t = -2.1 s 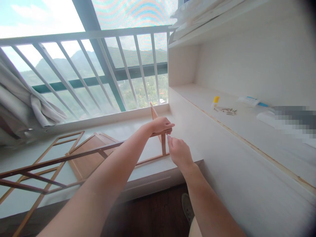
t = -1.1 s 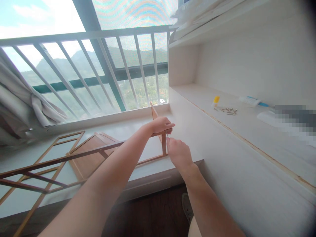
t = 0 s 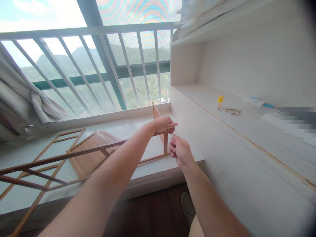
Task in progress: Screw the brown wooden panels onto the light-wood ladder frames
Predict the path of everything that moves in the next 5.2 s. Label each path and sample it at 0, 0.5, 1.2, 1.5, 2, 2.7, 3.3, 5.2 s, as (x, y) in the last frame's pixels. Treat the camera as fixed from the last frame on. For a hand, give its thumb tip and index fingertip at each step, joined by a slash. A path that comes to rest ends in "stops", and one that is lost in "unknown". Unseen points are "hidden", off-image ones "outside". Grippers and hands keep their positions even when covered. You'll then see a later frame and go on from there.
small metal screwdriver: (172, 134) (173, 134) (172, 134) (172, 134) (172, 134) (171, 135) (171, 134) (181, 138)
left hand: (178, 125)/(172, 134) (178, 125)/(171, 134) (177, 125)/(171, 134) (177, 125)/(171, 134) (177, 125)/(171, 133) (177, 125)/(171, 134) (177, 125)/(172, 134) (167, 119)/(164, 115)
right hand: (173, 135)/(176, 145) (173, 133)/(173, 144) (172, 135)/(172, 142) (172, 135)/(171, 143) (174, 134)/(170, 145) (173, 136)/(172, 141) (172, 136)/(172, 143) (185, 139)/(182, 152)

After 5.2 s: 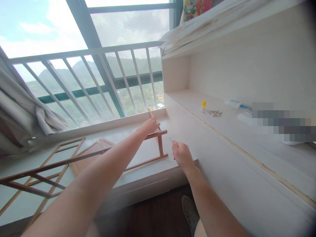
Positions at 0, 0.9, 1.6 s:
wooden ladder frame with end panel: (107, 153) (112, 162) (112, 162)
small metal screwdriver: (171, 140) (166, 151) hidden
left hand: (160, 124)/(157, 120) (82, 223)/(88, 219) outside
right hand: (174, 141)/(173, 152) (169, 148)/(169, 155) (156, 231)/(160, 235)

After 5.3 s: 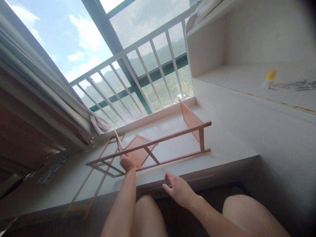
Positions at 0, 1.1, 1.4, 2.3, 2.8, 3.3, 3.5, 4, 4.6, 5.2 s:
wooden ladder frame with end panel: (152, 155) (150, 159) (152, 162) (166, 158) (170, 156) (172, 158) (174, 158) (173, 153) (174, 152) (185, 149)
brown wooden panel: hidden (113, 149) (119, 144) (154, 136) (162, 135) (166, 132) (168, 131) (168, 134) (165, 133) (177, 129)
right hand: (165, 185)/(166, 182) (165, 144)/(156, 143) (165, 145)/(158, 148) (183, 139)/(176, 140) (171, 150)/(168, 147) (173, 151)/(165, 148) (174, 150)/(166, 150) (175, 151)/(168, 149) (175, 150)/(167, 147) (186, 147)/(178, 143)

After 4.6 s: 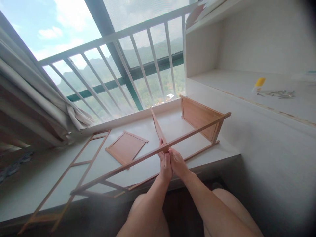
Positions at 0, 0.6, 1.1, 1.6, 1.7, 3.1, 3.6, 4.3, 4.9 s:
wooden ladder frame with end panel: (167, 151) (178, 148) (178, 150) stops
brown wooden panel: (159, 130) (171, 126) (171, 127) (168, 130) (167, 130) (162, 133) (161, 132) (162, 132) (159, 124)
left hand: (166, 152)/(162, 143) (178, 149)/(177, 138) (177, 152)/(173, 142) (178, 153)/(174, 145) (178, 153)/(174, 145) (177, 154)/(173, 147) (178, 153)/(174, 146) (179, 178)/(177, 172) (182, 149)/(176, 150)
right hand: (169, 149)/(161, 145) (181, 146)/(171, 141) (181, 149)/(171, 144) (181, 149)/(172, 151) (181, 149)/(172, 152) (177, 157)/(172, 151) (174, 154)/(175, 153) (175, 153)/(175, 152) (175, 153)/(175, 150)

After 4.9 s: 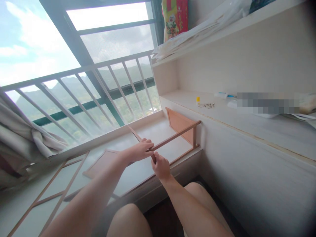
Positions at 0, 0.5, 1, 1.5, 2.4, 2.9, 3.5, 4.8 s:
wooden ladder frame with end panel: (153, 156) (154, 158) (152, 162) (152, 162) (153, 160) (152, 162) stops
small metal screw: hidden hidden hidden hidden hidden (201, 104) (153, 153) (152, 151)
left hand: (155, 152)/(151, 153) (156, 151)/(150, 153) (153, 151)/(150, 151) (153, 151)/(150, 150) (155, 145)/(151, 151) (152, 141)/(157, 147) (151, 143)/(156, 148) (152, 147)/(157, 148)
right hand: (153, 159)/(153, 156) (151, 164)/(155, 154) (199, 157)/(198, 162) (213, 107)/(213, 104) (213, 107)/(212, 108) (201, 108)/(201, 107) (154, 155)/(153, 154) (150, 150)/(150, 155)

